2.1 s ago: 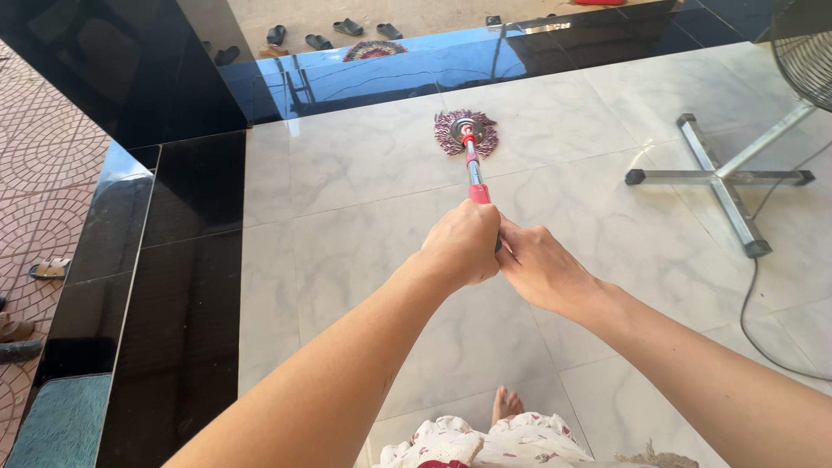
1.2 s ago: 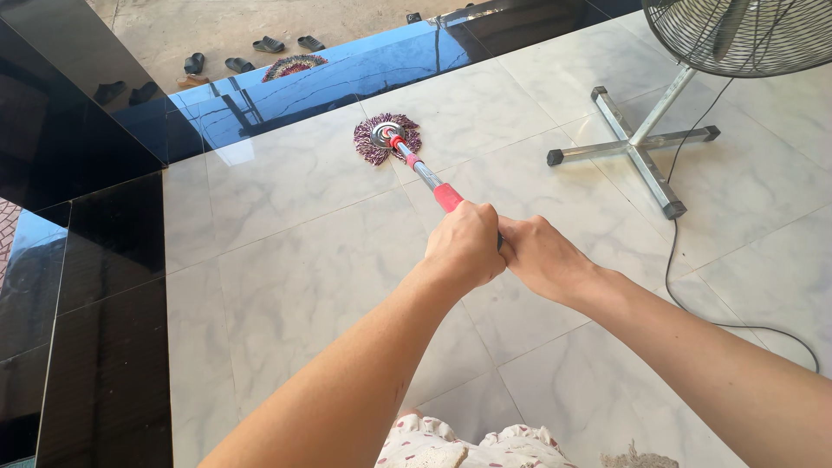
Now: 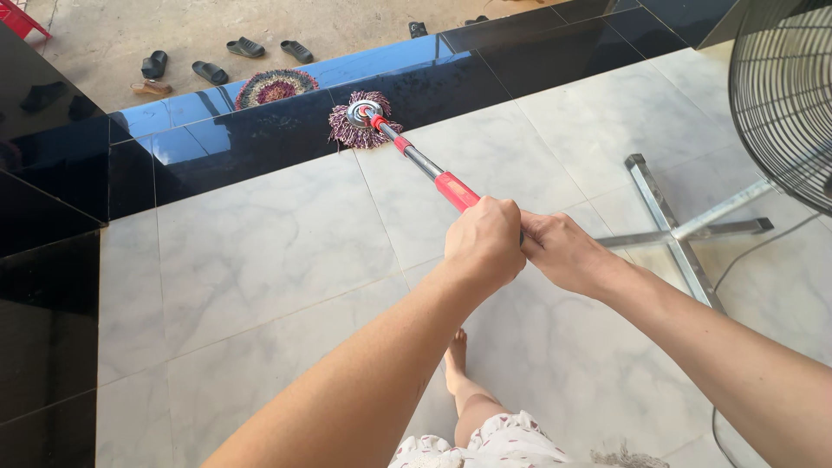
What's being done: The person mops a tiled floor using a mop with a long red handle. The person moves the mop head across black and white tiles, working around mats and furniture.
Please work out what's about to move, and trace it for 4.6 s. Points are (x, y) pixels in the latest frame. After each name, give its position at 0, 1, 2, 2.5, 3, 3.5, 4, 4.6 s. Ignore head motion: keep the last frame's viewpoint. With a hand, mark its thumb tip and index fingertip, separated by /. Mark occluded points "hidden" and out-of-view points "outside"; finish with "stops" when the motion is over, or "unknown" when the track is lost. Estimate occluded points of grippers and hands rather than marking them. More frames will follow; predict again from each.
spin mop with red and silver handle: (404, 147) (402, 57) (382, 187) (445, 284) (458, 368) (402, 297) (330, 158) (266, 38)
left hand: (498, 258)/(499, 252) (460, 144)/(458, 138) (459, 313)/(457, 305) (512, 415)/(502, 396) outside (478, 427)/(469, 418) (351, 261)/(347, 249) (282, 129)/(279, 118)
right hand: (516, 233)/(501, 236) (476, 124)/(452, 115) (483, 290)/(465, 278) (540, 388)/(528, 380) outside/(571, 465) (502, 401)/(474, 370) (376, 246)/(351, 206) (292, 115)/(278, 77)

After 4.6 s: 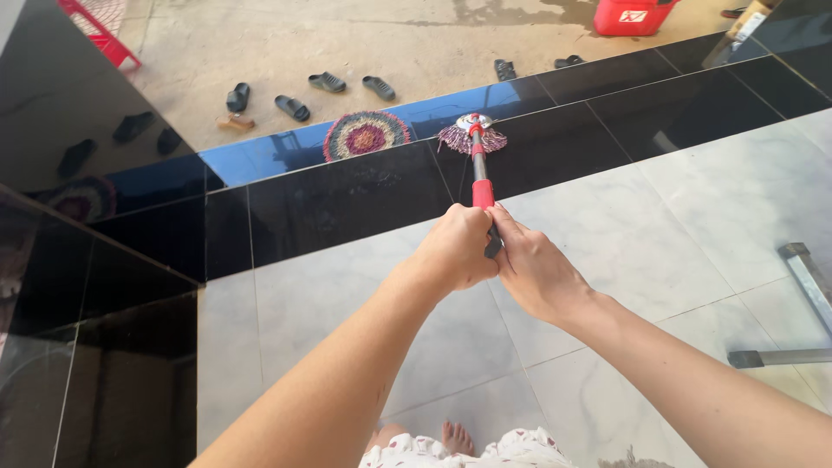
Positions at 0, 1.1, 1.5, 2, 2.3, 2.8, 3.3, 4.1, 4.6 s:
spin mop with red and silver handle: (478, 155) (467, 121) (477, 146) (495, 187) (493, 251) (495, 390) outside outside hidden
left hand: (486, 259)/(481, 244) (495, 222)/(491, 209) (506, 254)/(499, 243) (517, 312)/(510, 294) (512, 382)/(505, 366) outside outside outside unknown
right hand: (507, 248)/(489, 200) (511, 201)/(494, 166) (527, 232)/(511, 197) (542, 292)/(523, 241) (553, 374)/(521, 305) outside/(517, 454) outside outside unknown

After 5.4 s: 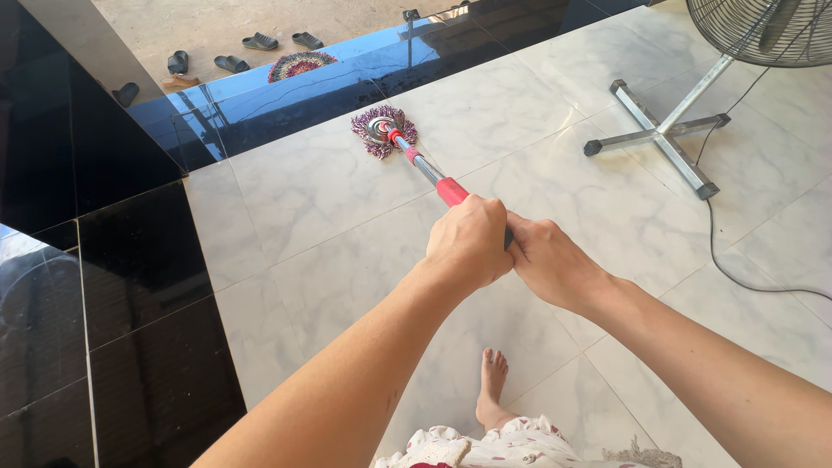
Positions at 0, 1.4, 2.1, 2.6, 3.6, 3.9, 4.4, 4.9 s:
spin mop with red and silver handle: (413, 156) outside outside outside outside outside outside outside
left hand: (488, 260)/(484, 250) (521, 34)/(515, 32) outside outside outside outside outside (602, 10)/(599, 11)
right hand: (513, 243)/(489, 229) (527, 22)/(517, 32) outside outside outside outside outside outside

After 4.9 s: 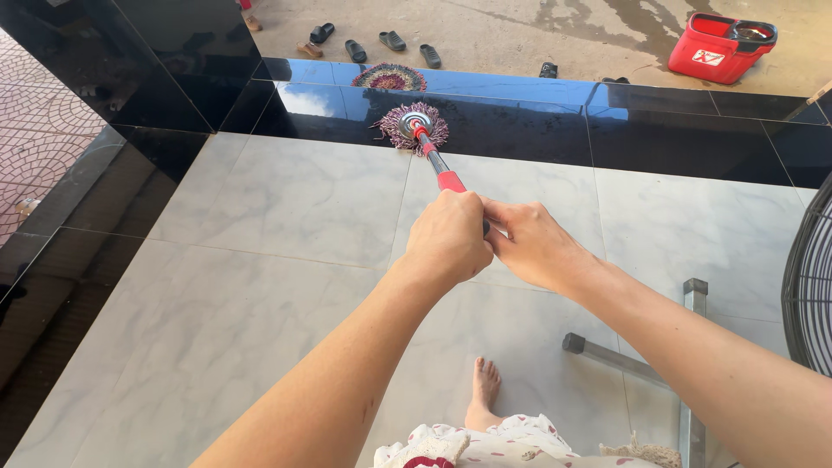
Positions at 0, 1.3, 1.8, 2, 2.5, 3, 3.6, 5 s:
spin mop with red and silver handle: (430, 151) (380, 134) (382, 96) (379, 99) (340, 125) (309, 136) (345, 99) (414, 67)
left hand: (470, 248)/(470, 245) (426, 227)/(427, 221) (414, 179)/(413, 171) (407, 187)/(410, 179) (356, 216)/(359, 206) (335, 232)/(338, 223) (386, 194)/(388, 184) (453, 161)/(451, 155)
right hand: (487, 231)/(465, 209) (439, 210)/(434, 206) (427, 159)/(410, 148) (424, 170)/(407, 154) (372, 196)/(362, 178) (351, 217)/(347, 211) (409, 177)/(405, 190) (462, 144)/(455, 144)

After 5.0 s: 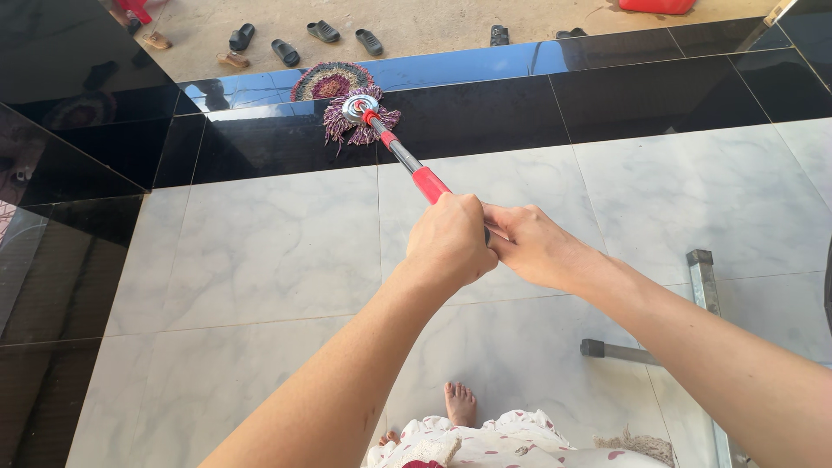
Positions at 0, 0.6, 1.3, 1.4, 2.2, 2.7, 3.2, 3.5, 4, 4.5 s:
spin mop with red and silver handle: (391, 142) (323, 232) outside outside outside hidden hidden outside outside outside
left hand: (473, 257)/(468, 248) (388, 357)/(386, 342) outside outside outside unknown
right hand: (480, 233)/(466, 226) (406, 328)/(390, 300) outside outside outside unknown

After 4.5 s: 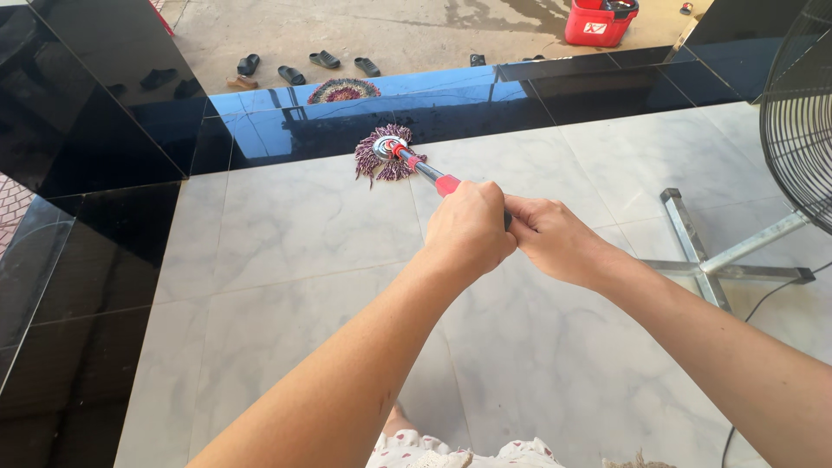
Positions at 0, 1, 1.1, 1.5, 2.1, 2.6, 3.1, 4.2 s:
spin mop with red and silver handle: (413, 162) (378, 84) (383, 80) (395, 63) (398, 71) (394, 98) (398, 137) (470, 377)
left hand: (493, 241)/(486, 236) (414, 161)/(417, 157) (417, 157)/(420, 152) (425, 142)/(431, 135) (420, 157)/(425, 150) (417, 185)/(418, 177) (417, 221)/(415, 218) outside
right hand: (507, 218)/(486, 226) (424, 145)/(418, 145) (431, 145)/(422, 141) (438, 130)/(428, 123) (441, 144)/(426, 132) (431, 169)/(416, 159) (434, 204)/(415, 189) outside/(488, 426)

